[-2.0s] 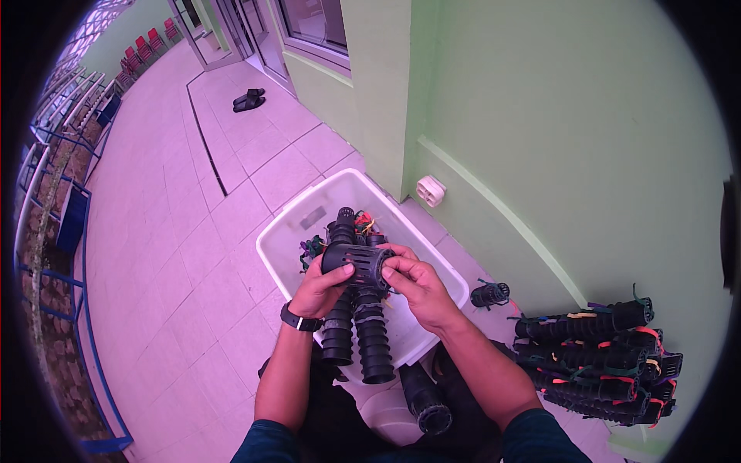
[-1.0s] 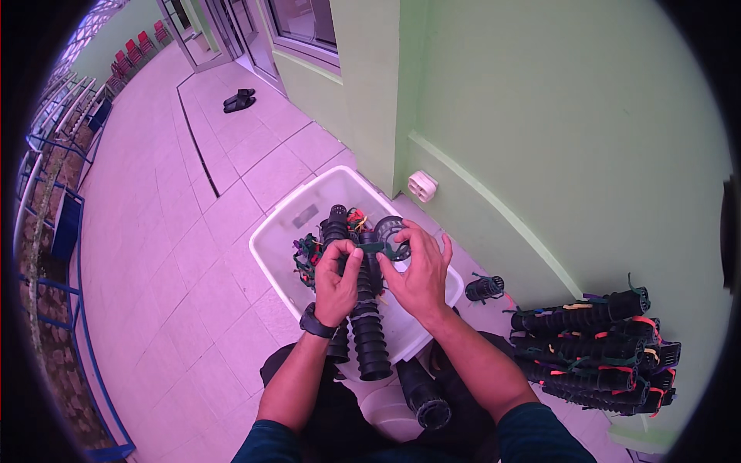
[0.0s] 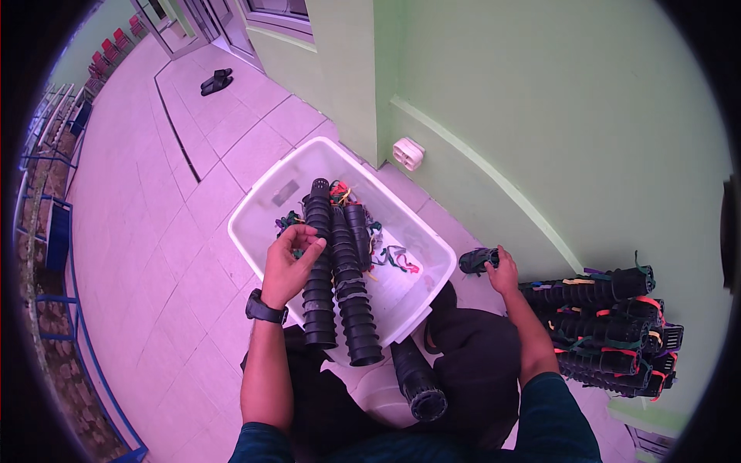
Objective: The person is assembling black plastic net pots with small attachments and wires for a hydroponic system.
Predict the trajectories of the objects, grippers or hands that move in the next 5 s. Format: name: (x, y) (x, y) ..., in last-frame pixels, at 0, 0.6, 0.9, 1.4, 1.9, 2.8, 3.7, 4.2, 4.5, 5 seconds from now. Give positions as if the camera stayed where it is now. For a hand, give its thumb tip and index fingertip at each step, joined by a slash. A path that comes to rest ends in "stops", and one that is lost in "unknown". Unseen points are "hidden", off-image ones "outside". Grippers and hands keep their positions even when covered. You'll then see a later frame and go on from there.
black slotted net pot: (426, 399) (426, 399) (426, 399) (426, 399) (426, 399) (426, 399) (426, 399) (426, 384) (428, 394) (478, 420)
long stack of black net pots: (318, 265) (327, 263) (354, 250) (373, 238) (354, 252) (352, 258) (358, 271) stops
long stack of black net pots with grey tie: (351, 287) (355, 284) (393, 256) (399, 248) stops
grey fabric strip: hidden hidden hidden hidden hidden hidden (436, 287) (450, 372) (444, 379) (508, 361)
left hand: (320, 245)/(312, 234) (340, 277)/(310, 279) (368, 254)/(356, 257) (372, 254)/(364, 252) (366, 289)/(362, 277) (328, 275)/(323, 279) (391, 344)/(387, 331) (428, 378)/(418, 344) (427, 384)/(421, 353) (421, 384)/(410, 349)
right hand: (487, 266)/(501, 245) (345, 308)/(364, 283) (403, 273)/(404, 239) (429, 254)/(426, 226) (398, 326)/(389, 301) (415, 296)/(404, 272) (460, 250)/(444, 246) (418, 399)/(429, 367) (427, 406)/(432, 378) (468, 393)/(501, 347)

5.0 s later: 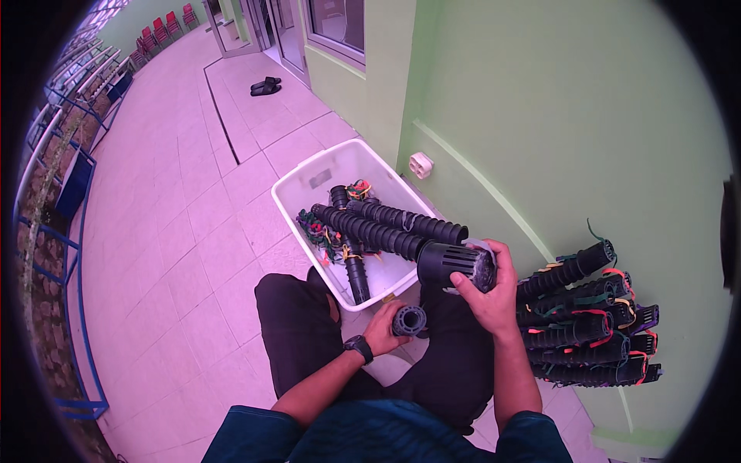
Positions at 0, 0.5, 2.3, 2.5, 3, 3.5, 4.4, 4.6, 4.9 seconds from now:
black slotted net pot: (456, 267) (414, 284) (390, 298) (390, 298) (394, 297) (394, 296) (390, 294) (390, 300) (395, 298)
grey fabric strip: (478, 255) (430, 266) (428, 285) (427, 285) (423, 286) (425, 286) (406, 295) (403, 302) (401, 301)
left hand: (410, 339)/(404, 304) (406, 350)/(409, 316) (367, 303)/(380, 277) (366, 301)/(380, 279) (376, 305)/(385, 281) (374, 304)/(383, 280) (376, 307)/(385, 284) (371, 311)/(382, 288) (369, 299)/(383, 286)
right hand: (450, 279)/(473, 247) (406, 290)/(430, 256) (428, 288)/(428, 278) (433, 286)/(431, 274) (433, 290)/(432, 281) (435, 286)/(434, 267) (423, 299)/(427, 284) (415, 313)/(414, 302) (424, 314)/(421, 307)

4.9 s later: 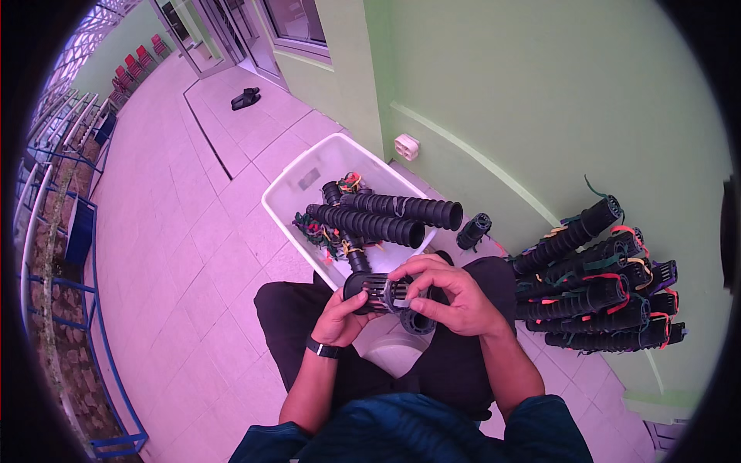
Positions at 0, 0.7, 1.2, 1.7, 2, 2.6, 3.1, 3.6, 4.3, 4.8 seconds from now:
black slotted net pot: (377, 293) (376, 293) (370, 287) (399, 262) (417, 252) (443, 247) (488, 220) (483, 218) (479, 223) (479, 223)
grey fabric strip: (390, 294) (389, 292) (387, 288) (401, 285) (410, 277) (418, 252) (472, 215) (483, 218) stops
left hand: (360, 296)/(375, 279) (359, 292)/(370, 277) (356, 289)/(363, 272) (388, 293)/(376, 286) (397, 283)/(389, 282) (376, 261)/(362, 254) (394, 259)/(385, 240) (318, 214)/(314, 207) (258, 189)/(257, 191) (241, 197)/(243, 197)
right hand: (412, 305)/(408, 299) (403, 298)/(403, 292) (394, 296)/(385, 296) (392, 300)/(398, 285) (402, 290)/(407, 274) (428, 268)/(461, 231) (488, 232)/(507, 206) (489, 225)/(500, 207) (449, 166)/(452, 155) (321, 251)/(312, 242)

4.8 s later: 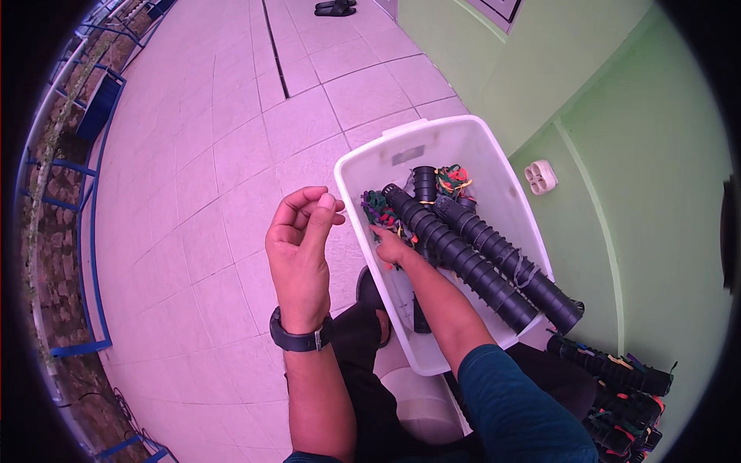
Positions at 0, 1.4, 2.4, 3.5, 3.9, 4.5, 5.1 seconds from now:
black slotted net pot: (492, 435) (492, 435) (486, 412) (519, 453) (501, 439) (473, 428) (480, 452)
green fabric strip: hidden hidden (538, 412) (538, 445) (528, 443) (528, 434) (542, 445)
tangle of coloured fabric strips: (382, 216) (403, 260) (422, 318) stops
left hand: (319, 198)/(321, 191) (450, 301)/(443, 254) (472, 409)/(482, 381) (457, 420)/(474, 385) (459, 429)/(471, 405) (446, 426)/(466, 387) (459, 457)/(473, 418)

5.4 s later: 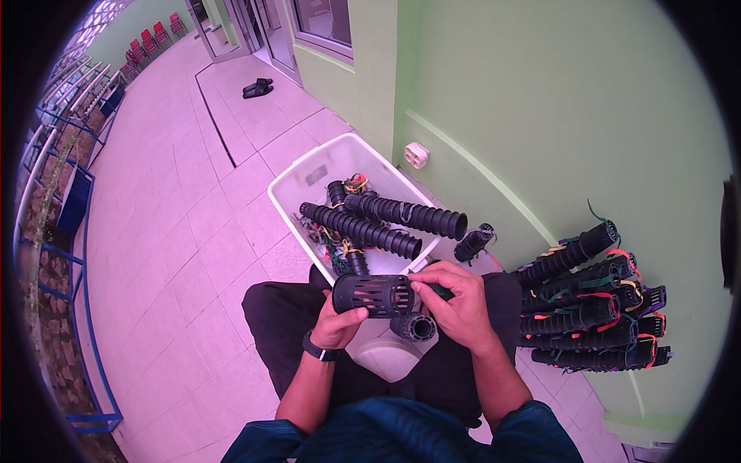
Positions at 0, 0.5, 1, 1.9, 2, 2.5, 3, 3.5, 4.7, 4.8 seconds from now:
black slotted net pot: (373, 295) (385, 302) (392, 297) (384, 303) (383, 303) (384, 292) (374, 289) (374, 288) (381, 271) (395, 267)
green fabric strip: (435, 289) (439, 291) (436, 290) (429, 294) (427, 292) (435, 282) (407, 293) (414, 286) (395, 299) (404, 293)
left hand: (362, 313)/(369, 280) (376, 317)/(390, 289) (382, 314)/(395, 284) (371, 315)/(387, 292) (370, 314)/(387, 292) (366, 288)/(379, 277) (353, 290)/(368, 274) (354, 291)/(366, 271) (363, 283)/(356, 261) (369, 286)/(358, 270)
right hand: (419, 288)/(416, 278) (430, 290)/(431, 256) (432, 291)/(438, 264) (418, 313)/(417, 300) (416, 314)/(414, 303) (456, 269)/(445, 257) (407, 297)/(401, 288) (425, 283)/(419, 276) (382, 303)/(387, 291) (388, 300)/(395, 284)

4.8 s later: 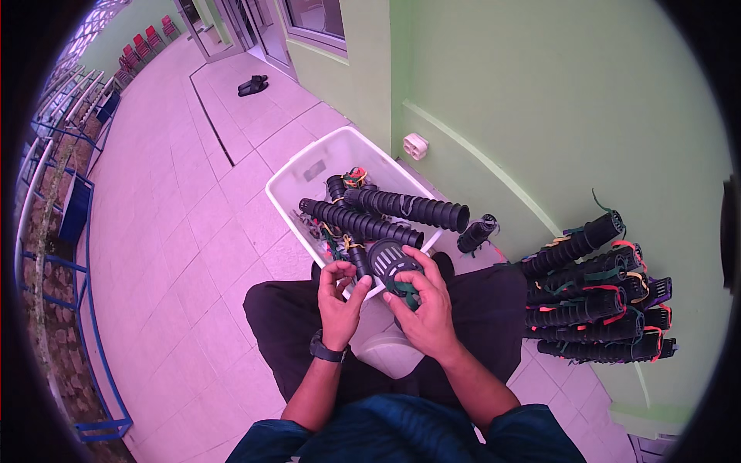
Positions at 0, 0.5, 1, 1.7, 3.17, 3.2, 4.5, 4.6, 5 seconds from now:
black slotted net pot: (395, 266) (417, 260) (502, 226) (476, 240) (490, 229) (494, 228) (482, 218) stops
green fabric strip: (405, 291) (413, 280) (484, 221) (453, 236) (483, 221) stops
green fabric strip: hidden hidden hidden hidden hidden hidden (358, 212) (368, 206) (501, 169)
tangle of coloured fabric strips: (329, 240) (329, 240) (329, 240) (329, 240) (329, 240) (329, 240) (355, 241) (352, 248) (338, 244)
left hand: (370, 283)/(358, 267) (388, 273)/(382, 275) (385, 257)/(382, 250) (409, 251)/(406, 253) (202, 276)/(267, 324) (203, 238)/(263, 288) (351, 220)/(351, 209) (351, 223)/(352, 216) (342, 242)/(340, 226)
right hand: (389, 298)/(397, 282) (407, 283)/(421, 263) (491, 240)/(517, 209) (471, 254)/(495, 218) (491, 228)/(502, 212) (496, 227)/(506, 211) (371, 208)/(369, 216) (394, 193)/(391, 205) (543, 139)/(529, 152)

